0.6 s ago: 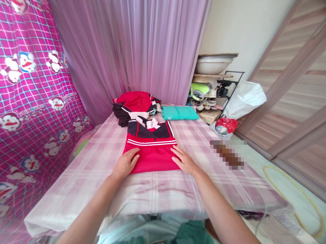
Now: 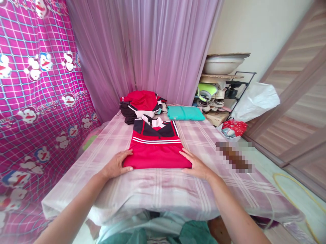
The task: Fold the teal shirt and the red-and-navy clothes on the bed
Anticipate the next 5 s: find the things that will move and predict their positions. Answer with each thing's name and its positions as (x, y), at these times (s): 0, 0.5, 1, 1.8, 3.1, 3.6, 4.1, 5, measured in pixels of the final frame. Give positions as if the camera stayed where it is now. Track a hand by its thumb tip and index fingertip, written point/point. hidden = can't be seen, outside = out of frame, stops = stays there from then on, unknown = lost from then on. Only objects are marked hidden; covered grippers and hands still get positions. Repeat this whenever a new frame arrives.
red-and-navy collared shirt: (157, 144) (156, 144) (156, 141) (156, 135) (157, 139) stops
left hand: (133, 169)/(133, 155) (130, 168)/(132, 154) (129, 162)/(132, 156) (135, 120)/(133, 123) (145, 131)/(143, 128) (142, 131)/(142, 129) (141, 133)/(140, 130) (155, 144)/(155, 138)
right hand: (183, 170)/(179, 152) (185, 167)/(181, 154) (186, 162)/(182, 156) (176, 122)/(178, 122) (167, 130)/(169, 129) (169, 132)/(170, 130) (175, 134)/(176, 130) (164, 142)/(164, 135)

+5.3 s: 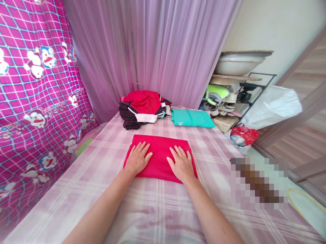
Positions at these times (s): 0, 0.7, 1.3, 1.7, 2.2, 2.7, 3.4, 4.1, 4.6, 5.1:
left hand: (151, 152)/(149, 144) (148, 139)/(143, 135) (148, 140)/(143, 136) (147, 140)/(143, 136) (153, 152)/(152, 145) stops
right hand: (169, 157)/(170, 147) (168, 153)/(169, 146) (172, 142)/(173, 140) (177, 151)/(178, 145) (179, 154)/(179, 147) (180, 154)/(180, 147) (168, 157)/(168, 148) (178, 155)/(178, 148) stops

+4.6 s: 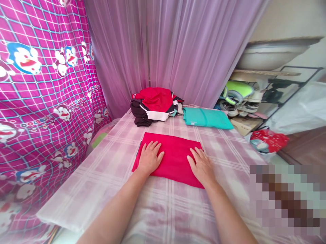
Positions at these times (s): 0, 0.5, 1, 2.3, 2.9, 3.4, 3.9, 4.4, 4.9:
left hand: (163, 152)/(161, 144) (163, 152)/(161, 144) (163, 152)/(162, 144) (163, 152)/(161, 144) (163, 151)/(162, 144) (162, 151)/(161, 143) (158, 151)/(157, 142) (145, 152)/(145, 145) (138, 159)/(138, 161)
right hand: (190, 156)/(190, 149) (190, 156)/(190, 149) (190, 156)/(190, 149) (190, 156)/(190, 149) (189, 156)/(190, 148) (191, 158)/(191, 150) (204, 164)/(198, 158) (204, 164)/(198, 158) (204, 165)/(203, 159)

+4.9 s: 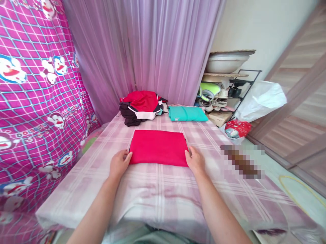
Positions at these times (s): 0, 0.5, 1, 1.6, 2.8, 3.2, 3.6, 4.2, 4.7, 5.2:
left hand: (131, 152)/(131, 155) (130, 155)/(128, 161) (130, 154)/(128, 155) (127, 155)/(128, 159) (148, 140)/(145, 135) stops
right hand: (187, 150)/(186, 146) (188, 153)/(188, 157) (187, 154)/(188, 157) (189, 156)/(190, 160) (162, 139)/(164, 135) (163, 140)/(164, 136) (163, 140)/(164, 136) (171, 140)/(173, 137) stops

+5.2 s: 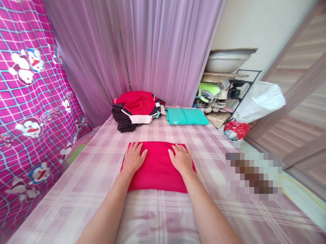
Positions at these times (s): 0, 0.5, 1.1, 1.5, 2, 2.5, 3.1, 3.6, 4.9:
left hand: (145, 150)/(142, 144) (145, 150)/(142, 144) (143, 162)/(141, 152) (142, 163)/(140, 153) (141, 162)/(139, 152) (117, 166)/(120, 162) (124, 170)/(122, 172) (124, 169)/(122, 169) (129, 164)/(127, 165)
right hand: (170, 150)/(172, 146) (172, 152)/(172, 147) (175, 156)/(174, 150) (178, 160)/(177, 152) (198, 163)/(193, 161) (196, 162)/(193, 167) (192, 167)/(193, 171) (191, 168)/(192, 171) (186, 164)/(182, 161)

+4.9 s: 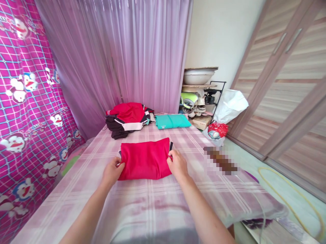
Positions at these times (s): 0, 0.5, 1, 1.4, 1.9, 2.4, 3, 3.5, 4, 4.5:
red-and-navy collared shirt: (146, 160) (156, 130) (170, 115) (172, 118) stops
red garment with white panel and striped cuff: (129, 114) (129, 114) (129, 114) (129, 114) (129, 114) (129, 114) (130, 114) (134, 118) (138, 129) (148, 134)
left hand: (123, 162)/(121, 164) (144, 125)/(142, 126) (157, 117)/(155, 116) (150, 131)/(148, 129) (146, 133)/(145, 133) (145, 133)/(145, 133) (125, 125)/(124, 126) (146, 146)/(148, 149) (133, 146)/(134, 146) (129, 141)/(130, 136)
right hand: (170, 158)/(167, 156) (172, 125)/(169, 124) (186, 111)/(187, 109) (173, 125)/(169, 119) (176, 125)/(171, 121) (169, 142)/(168, 137) (168, 142)/(167, 139) (167, 141)/(166, 138) (159, 149)/(156, 146) (180, 136)/(178, 135)

